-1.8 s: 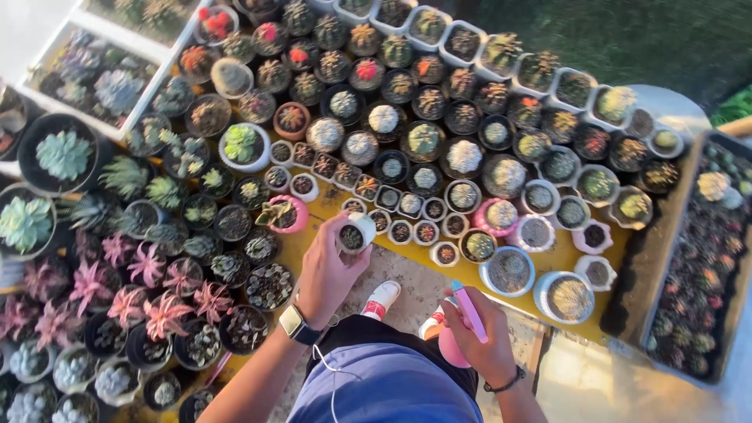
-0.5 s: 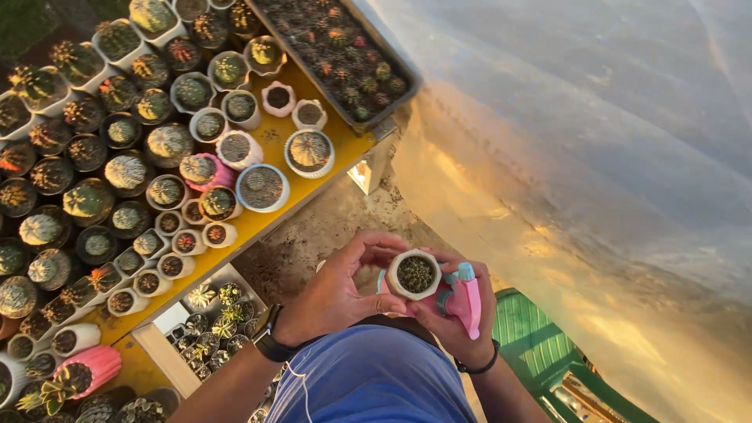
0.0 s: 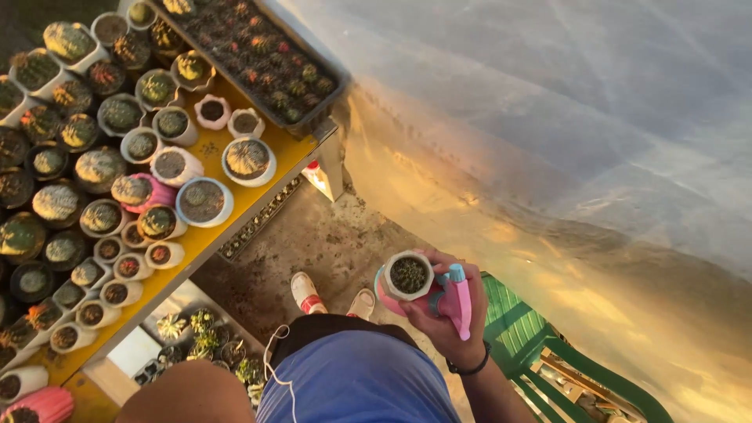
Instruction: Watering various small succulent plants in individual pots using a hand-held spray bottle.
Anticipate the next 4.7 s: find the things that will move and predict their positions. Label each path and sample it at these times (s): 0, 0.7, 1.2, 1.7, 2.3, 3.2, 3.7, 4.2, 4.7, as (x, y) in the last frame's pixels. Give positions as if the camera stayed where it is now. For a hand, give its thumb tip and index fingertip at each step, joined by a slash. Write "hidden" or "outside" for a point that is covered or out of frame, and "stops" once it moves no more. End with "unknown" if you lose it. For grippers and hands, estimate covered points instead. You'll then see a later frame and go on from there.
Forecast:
small white pot with cactus: (408, 276) (458, 291) (439, 276) (414, 223) (423, 183) (418, 196) (416, 197) (409, 190) (408, 195)
pink spray bottle with blue nozzle: (444, 302) (489, 328) (460, 319) (429, 298) (386, 336) (385, 303) (381, 294) (376, 289) (376, 296)
right hand: (404, 304)/(436, 268) (437, 310)/(487, 293) (417, 287)/(467, 285) (418, 300)/(460, 281) (397, 312)/(403, 299) (375, 270)/(389, 260) (380, 259)/(383, 267) (371, 257)/(382, 251) (367, 265)/(378, 262)

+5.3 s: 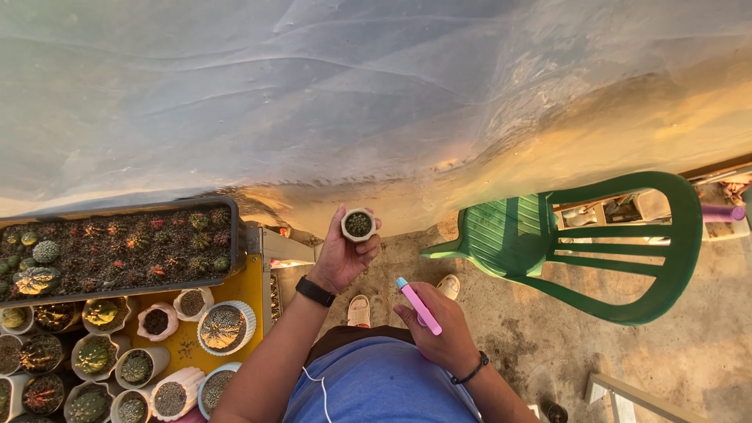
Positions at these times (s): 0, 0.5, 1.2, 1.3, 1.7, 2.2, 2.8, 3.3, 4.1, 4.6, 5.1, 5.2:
small white pot with cactus: (358, 224) (358, 218) (365, 238) (365, 238) (359, 236) (374, 227) (376, 229) (378, 223) (391, 206) (389, 215) (378, 227) (376, 226)
pink spray bottle with blue nozzle: (424, 320) (428, 316) (428, 331) (427, 332) (435, 325) (431, 325) (436, 302) (418, 310) (428, 293) (439, 293) (425, 301) (421, 302)
left hand: (344, 206)/(371, 214) (344, 211)/(373, 202) (370, 256)/(374, 217) (369, 257)/(375, 219) (358, 253)/(360, 225) (362, 232)/(375, 212) (359, 226)/(377, 216) (365, 227)/(377, 214) (380, 208)/(387, 199) (379, 217)/(386, 206) (368, 226)/(378, 220) (365, 225)/(377, 218)
right hand: (395, 307)/(401, 295) (400, 306)/(404, 291) (399, 312)/(403, 298) (398, 312)/(402, 298) (404, 303)/(412, 308) (400, 311)/(405, 298) (417, 273)/(428, 275) (390, 293)/(393, 281) (399, 287)/(405, 276) (422, 273)/(426, 257) (411, 278)/(413, 263) (404, 280)/(405, 268)

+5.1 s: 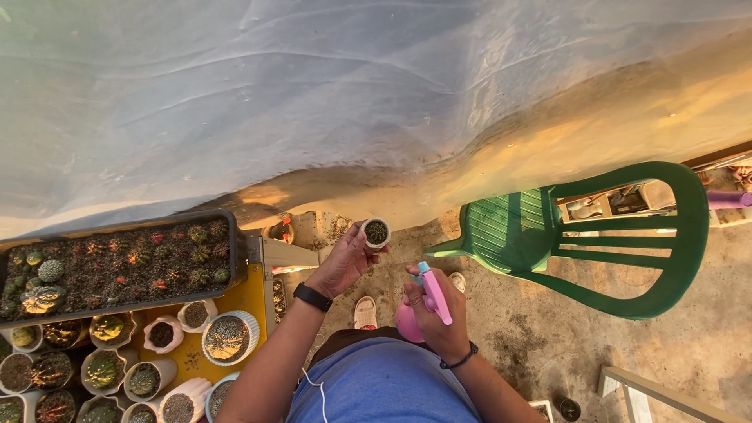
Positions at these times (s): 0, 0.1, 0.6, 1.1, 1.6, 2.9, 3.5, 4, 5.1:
small white pot with cactus: (375, 234) (373, 233) (369, 232) (368, 231) (367, 232) (356, 238) stops
left hand: (364, 234)/(375, 227) (361, 233)/(374, 225) (354, 229)/(376, 226) (351, 226)/(376, 225) (354, 219)/(377, 227) (344, 224)/(369, 235) stops
right hand: (408, 285)/(409, 270) (401, 288)/(402, 276) (401, 294)/(403, 281) (405, 289)/(411, 278) (407, 288)/(415, 255) (403, 292)/(413, 257) (406, 293)/(413, 264) (408, 294)/(413, 263) (404, 295)/(411, 270)

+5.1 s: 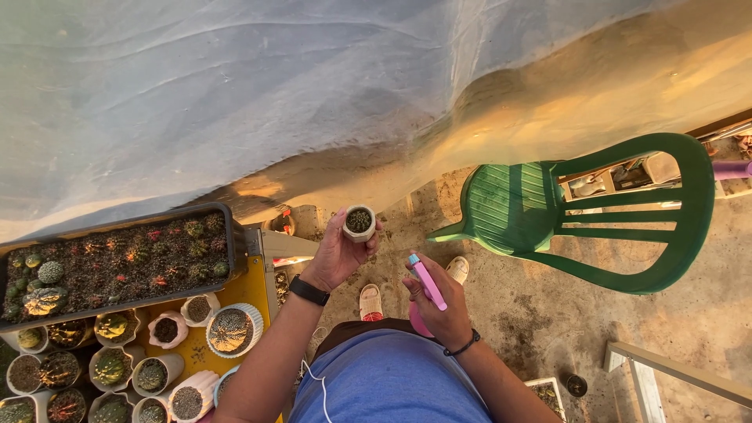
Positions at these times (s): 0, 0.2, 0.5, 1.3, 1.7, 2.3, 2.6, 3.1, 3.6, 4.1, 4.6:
small white pot with cactus: (358, 223) (357, 223) (357, 223) (360, 224) (360, 227) (359, 228) (359, 228) (364, 230) stops
pink spray bottle with blue nozzle: (427, 297) (425, 298) (423, 300) (423, 306) (433, 296) (430, 299) (430, 299) (413, 310) (424, 304) (426, 302) (433, 311)
left hand: (343, 210)/(373, 215) (341, 210)/(372, 216) (340, 210)/(372, 216) (348, 211)/(375, 219) (345, 212)/(374, 218) (344, 213)/(374, 219) (343, 214)/(373, 218) (352, 217)/(380, 222) (352, 216)/(379, 222) (349, 226)/(378, 228) (346, 226)/(370, 220)
right hand: (404, 280)/(410, 254) (404, 280)/(412, 249) (400, 281)/(407, 251) (393, 297)/(400, 283) (412, 277)/(418, 255) (410, 277)/(423, 249) (408, 279)/(418, 252) (384, 304)/(389, 292) (396, 290)/(401, 278) (402, 284)/(409, 273) (410, 280)/(420, 271)

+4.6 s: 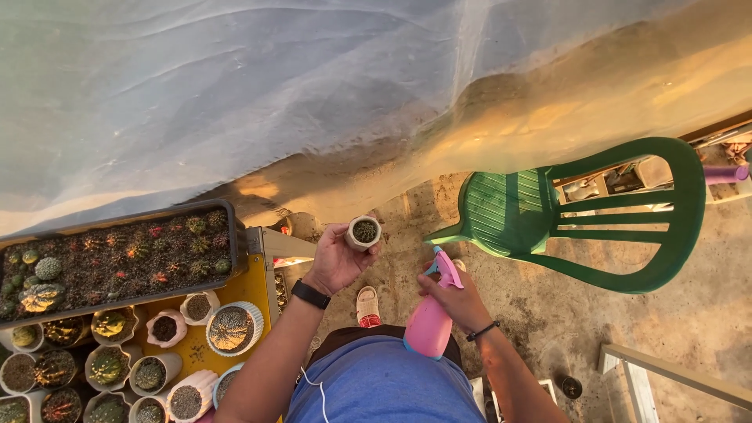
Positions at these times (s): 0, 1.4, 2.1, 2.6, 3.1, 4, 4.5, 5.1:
small white pot with cactus: (363, 233) (413, 183) (410, 158) (402, 169) (396, 180) (408, 176) (396, 182) (403, 163)
pink spray bottle with blue nozzle: (434, 309) (482, 248) (456, 246) (446, 250) (459, 250) (425, 258) (440, 254) (456, 254)
left hand: (347, 224)/(371, 219) (398, 176)/(418, 169) (390, 151)/(422, 148) (387, 163)/(416, 158) (378, 172)/(411, 163) (393, 170)/(414, 160) (388, 161)/(421, 171) (389, 153)/(419, 147)
right hand: (412, 278)/(421, 269) (468, 239)/(458, 218) (442, 243)/(430, 227) (439, 248)/(427, 225) (455, 240)/(450, 221) (416, 255)/(409, 234) (436, 247)/(424, 222) (451, 247)/(440, 224)

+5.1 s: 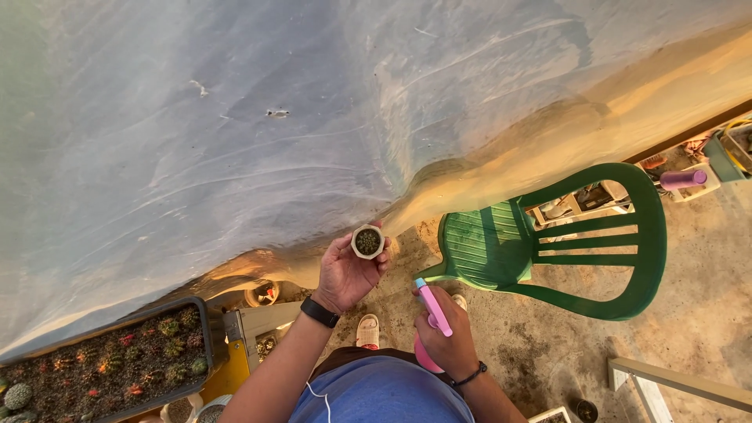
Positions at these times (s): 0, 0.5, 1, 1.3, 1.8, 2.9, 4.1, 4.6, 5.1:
small white pot with cactus: (368, 242) (366, 252) (371, 267) (368, 271) (366, 262) (375, 272) (360, 349) outside outside
pink spray bottle with blue nozzle: (432, 324) (420, 332) (403, 329) (417, 319) (431, 329) (431, 324) (419, 324) (376, 405) outside
left hand: (353, 236)/(381, 224) (354, 244)/(377, 236) (362, 254)/(378, 251) (361, 249)/(389, 259) (361, 244)/(390, 251) (364, 252)/(390, 260) (360, 366)/(351, 334) outside outside
right hand: (428, 317)/(413, 296) (411, 328)/(397, 308) (370, 326)/(385, 313) (392, 305)/(400, 286) (402, 313)/(407, 298) (404, 306)/(407, 294) (392, 321)/(386, 312) (348, 411)/(344, 405) outside

